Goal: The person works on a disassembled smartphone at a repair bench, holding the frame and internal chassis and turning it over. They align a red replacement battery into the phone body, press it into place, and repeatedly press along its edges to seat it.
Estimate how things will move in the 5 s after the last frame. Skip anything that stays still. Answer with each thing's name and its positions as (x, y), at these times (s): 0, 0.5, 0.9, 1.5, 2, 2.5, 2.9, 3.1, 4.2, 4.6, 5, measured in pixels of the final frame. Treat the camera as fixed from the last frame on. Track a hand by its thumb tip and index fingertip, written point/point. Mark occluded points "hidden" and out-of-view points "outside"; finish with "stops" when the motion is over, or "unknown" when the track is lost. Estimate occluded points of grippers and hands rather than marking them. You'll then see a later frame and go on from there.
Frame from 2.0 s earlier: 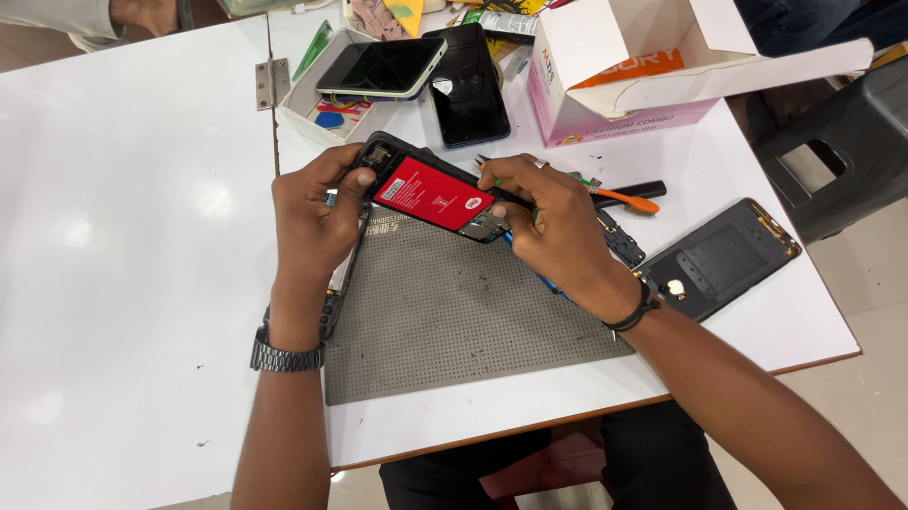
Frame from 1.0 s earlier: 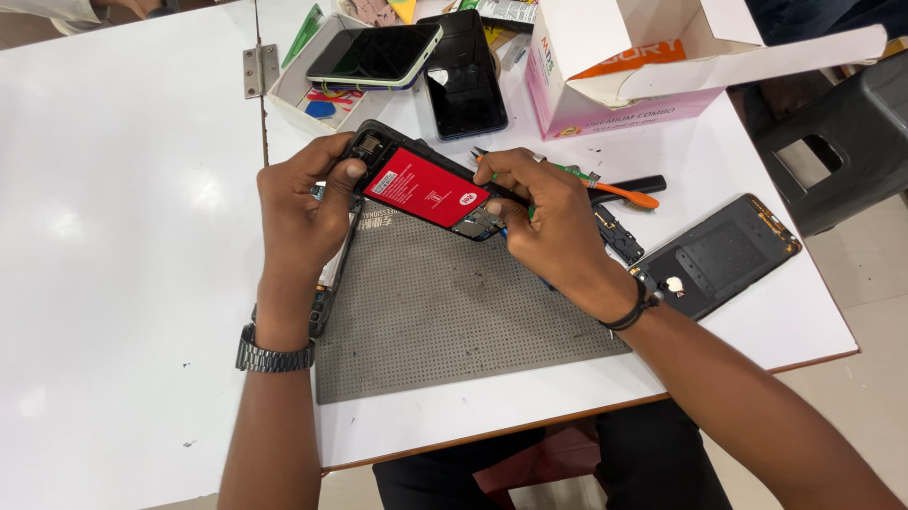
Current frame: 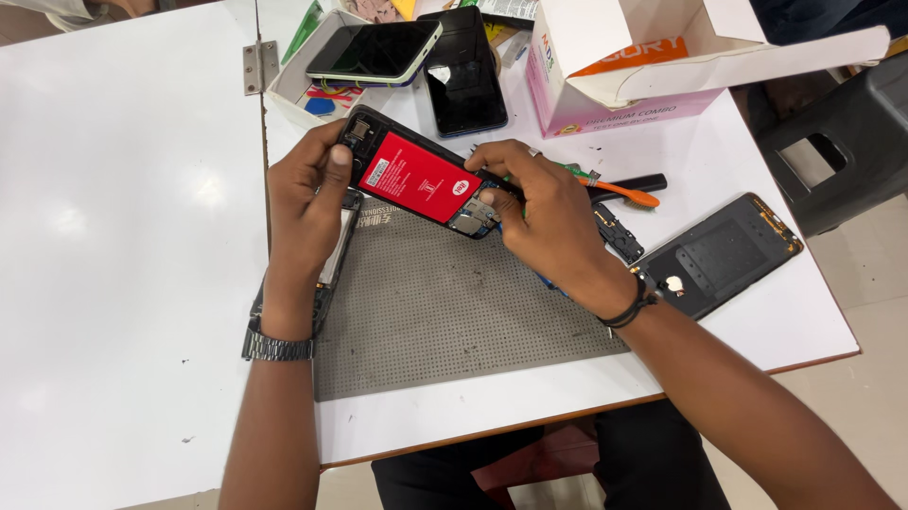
left hand: (347, 145)/(358, 125) (290, 151)/(361, 125) (283, 159)/(363, 123) (289, 167)/(362, 122) (289, 172)/(363, 122) (290, 172)/(358, 122) (289, 172)/(358, 122) (289, 176)/(358, 123) (291, 177)/(355, 124) (291, 178)/(356, 125) (303, 160)/(356, 123)

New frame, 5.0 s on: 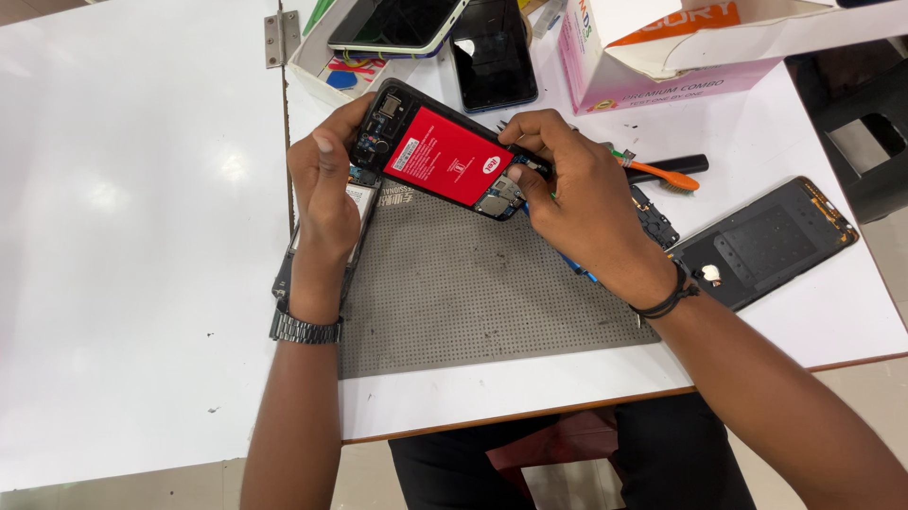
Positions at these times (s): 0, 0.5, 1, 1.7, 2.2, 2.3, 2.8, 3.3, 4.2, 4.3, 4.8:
black opened smartphone chassis: (447, 152) (426, 170) (420, 181) (377, 232) (406, 237) (411, 241) (439, 287) (433, 278) (434, 253) (442, 259) (470, 221)
red phone battery: (448, 156) (431, 176) (434, 185) hidden hidden hidden hidden hidden hidden hidden (444, 274)
left hand: (325, 135)/(378, 98) (342, 136)/(373, 129) (296, 180)/(415, 131) (304, 129)/(343, 187) (375, 152)/(436, 210) (383, 153)/(445, 218) (442, 207)/(470, 261) (406, 181)/(430, 253) (392, 181)/(481, 140) (399, 183)/(485, 149) (379, 177)/(456, 161)
right hand: (510, 170)/(511, 136) (483, 201)/(496, 164) (479, 206)/(496, 165) (446, 319)/(434, 282) (444, 324)/(438, 298) (441, 319)/(440, 296) (439, 330)/(498, 330) (427, 331)/(498, 325) (426, 323)/(448, 223) (428, 326)/(456, 226) (458, 290)/(485, 192)

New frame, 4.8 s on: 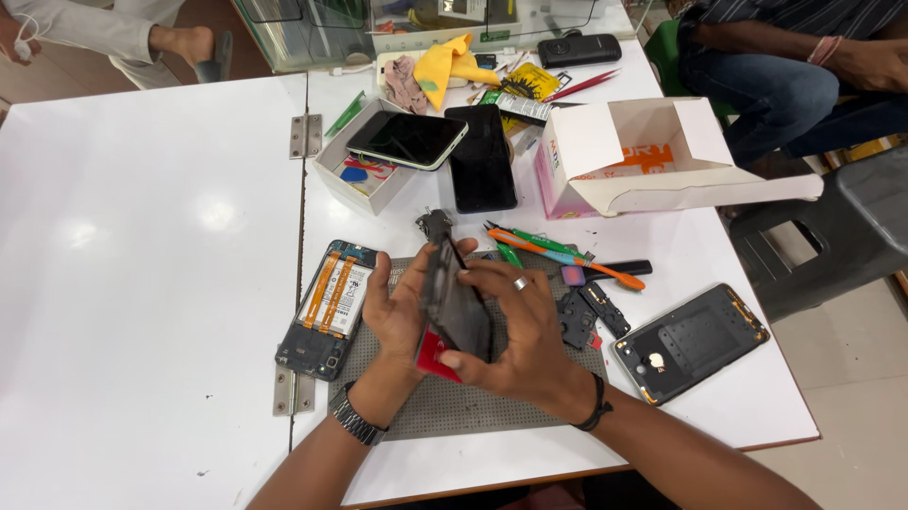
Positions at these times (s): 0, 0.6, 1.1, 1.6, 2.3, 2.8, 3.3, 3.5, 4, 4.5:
black opened smartphone chassis: (457, 302) (544, 275) (549, 268) (551, 272) (553, 283) (543, 288) (531, 290) (530, 282) (530, 265) (491, 258)
left hand: (377, 255)/(446, 245) (435, 242)/(475, 265) (485, 316)/(478, 283) (496, 335)/(479, 327) (488, 333)/(460, 260) (494, 340)/(473, 254) (500, 312)/(471, 241) (473, 307)/(425, 252) (422, 279)/(414, 227) (463, 292)/(451, 224)
right hand: (443, 364)/(471, 277) (616, 257)/(505, 254) (624, 251)/(511, 242) (629, 258)/(511, 248) (622, 268)/(512, 255) (617, 276)/(516, 251) (608, 270)/(528, 260) (597, 270)/(495, 259) (597, 244)/(483, 233) (554, 232)/(502, 236)

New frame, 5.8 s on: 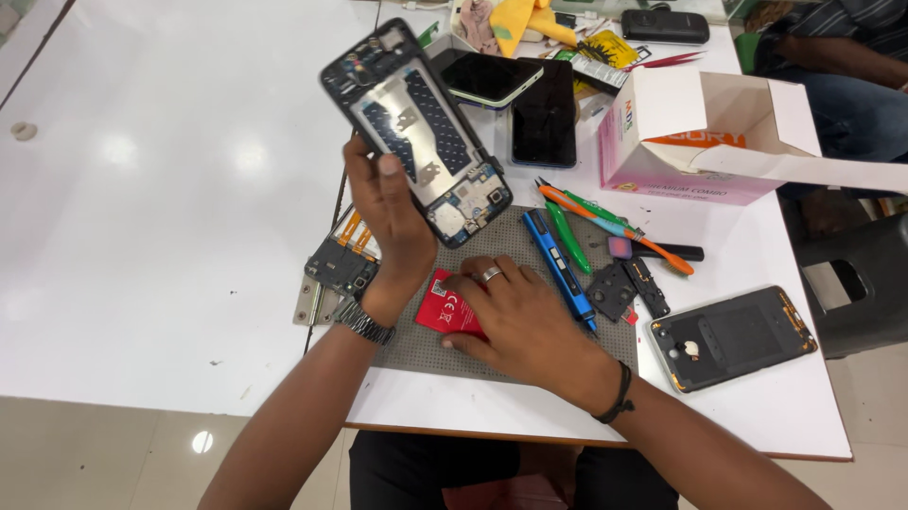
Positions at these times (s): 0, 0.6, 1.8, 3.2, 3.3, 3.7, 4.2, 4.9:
black opened smartphone chassis: (417, 136) (446, 147) (496, 198) (507, 198) (508, 198) (509, 203) (513, 204) (514, 213)
red phone battery: (453, 307) (507, 339) (586, 182) (602, 208) (602, 206) (558, 209) (527, 220) (522, 227)
left hand: (389, 162)/(393, 137) (418, 163)/(422, 144) (470, 187)/(472, 179) (483, 182)/(484, 177) (483, 183)/(484, 178) (488, 185)/(488, 181) (485, 191)/(488, 183) (481, 208)/(487, 198)
right hand: (442, 342)/(449, 280) (476, 343)/(445, 279) (597, 175)/(590, 168) (653, 182)/(610, 178) (641, 185)/(611, 175) (571, 200)/(601, 157) (547, 213)/(571, 191) (534, 215)/(556, 195)

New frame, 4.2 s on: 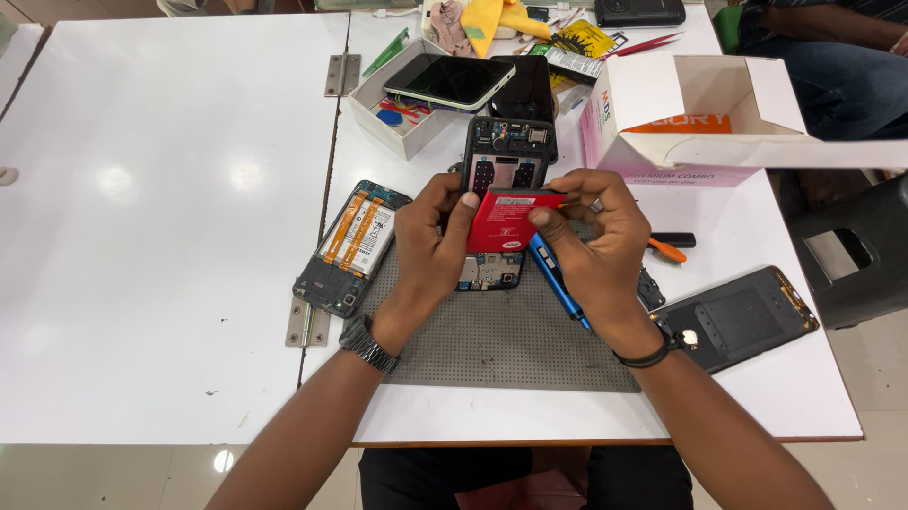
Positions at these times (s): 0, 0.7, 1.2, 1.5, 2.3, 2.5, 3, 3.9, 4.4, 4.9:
black opened smartphone chassis: (499, 204) (500, 214) (493, 217) (490, 224) (478, 220) (473, 217) (480, 214) (477, 219) stops
red phone battery: (508, 222) (500, 232) (495, 236) (490, 239) (481, 227) (475, 222) (480, 218) (477, 223) stops
left hand: (470, 194)/(473, 186) (465, 212)/(473, 201) (465, 223)/(478, 213) (472, 220)/(475, 224) (466, 194)/(470, 211) (463, 190)/(467, 206) (496, 201)/(481, 197) (500, 209)/(487, 192) (501, 217)/(488, 202) (504, 213)/(487, 200)
right hand: (533, 211)/(556, 187) (521, 215)/(542, 193) (511, 221)/(534, 198) (508, 225)/(529, 208) (497, 233)/(503, 185) (496, 237)/(499, 179) (495, 233)/(518, 185) (501, 243)/(510, 207) (493, 246)/(505, 214) (490, 245)/(505, 214)

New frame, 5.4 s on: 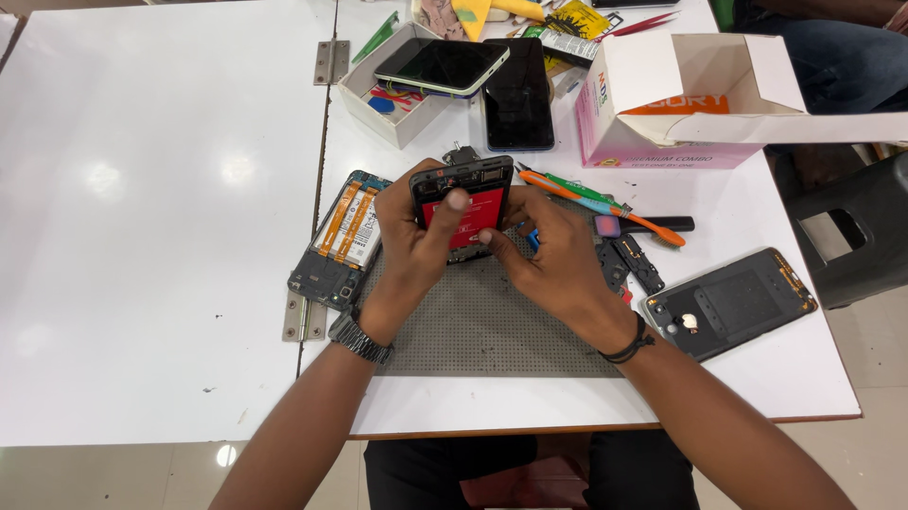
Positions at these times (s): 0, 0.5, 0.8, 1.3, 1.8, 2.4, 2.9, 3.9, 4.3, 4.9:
left hand: (465, 190)/(465, 192) (428, 193)/(455, 196) (427, 196)/(453, 202) (428, 198)/(450, 201) (427, 202)/(445, 206) (412, 211)/(447, 191) (427, 202)/(445, 206) (393, 184)/(422, 183) (408, 188)/(419, 187) (412, 192)/(411, 201)
right hand: (481, 233)/(495, 204) (479, 234)/(493, 204) (479, 235)/(493, 207) (479, 235)/(492, 210) (478, 238)/(492, 215) (477, 239)/(489, 211) (477, 239)/(490, 213) (486, 240)/(482, 234) (486, 241)/(481, 232) (476, 248)/(486, 237)

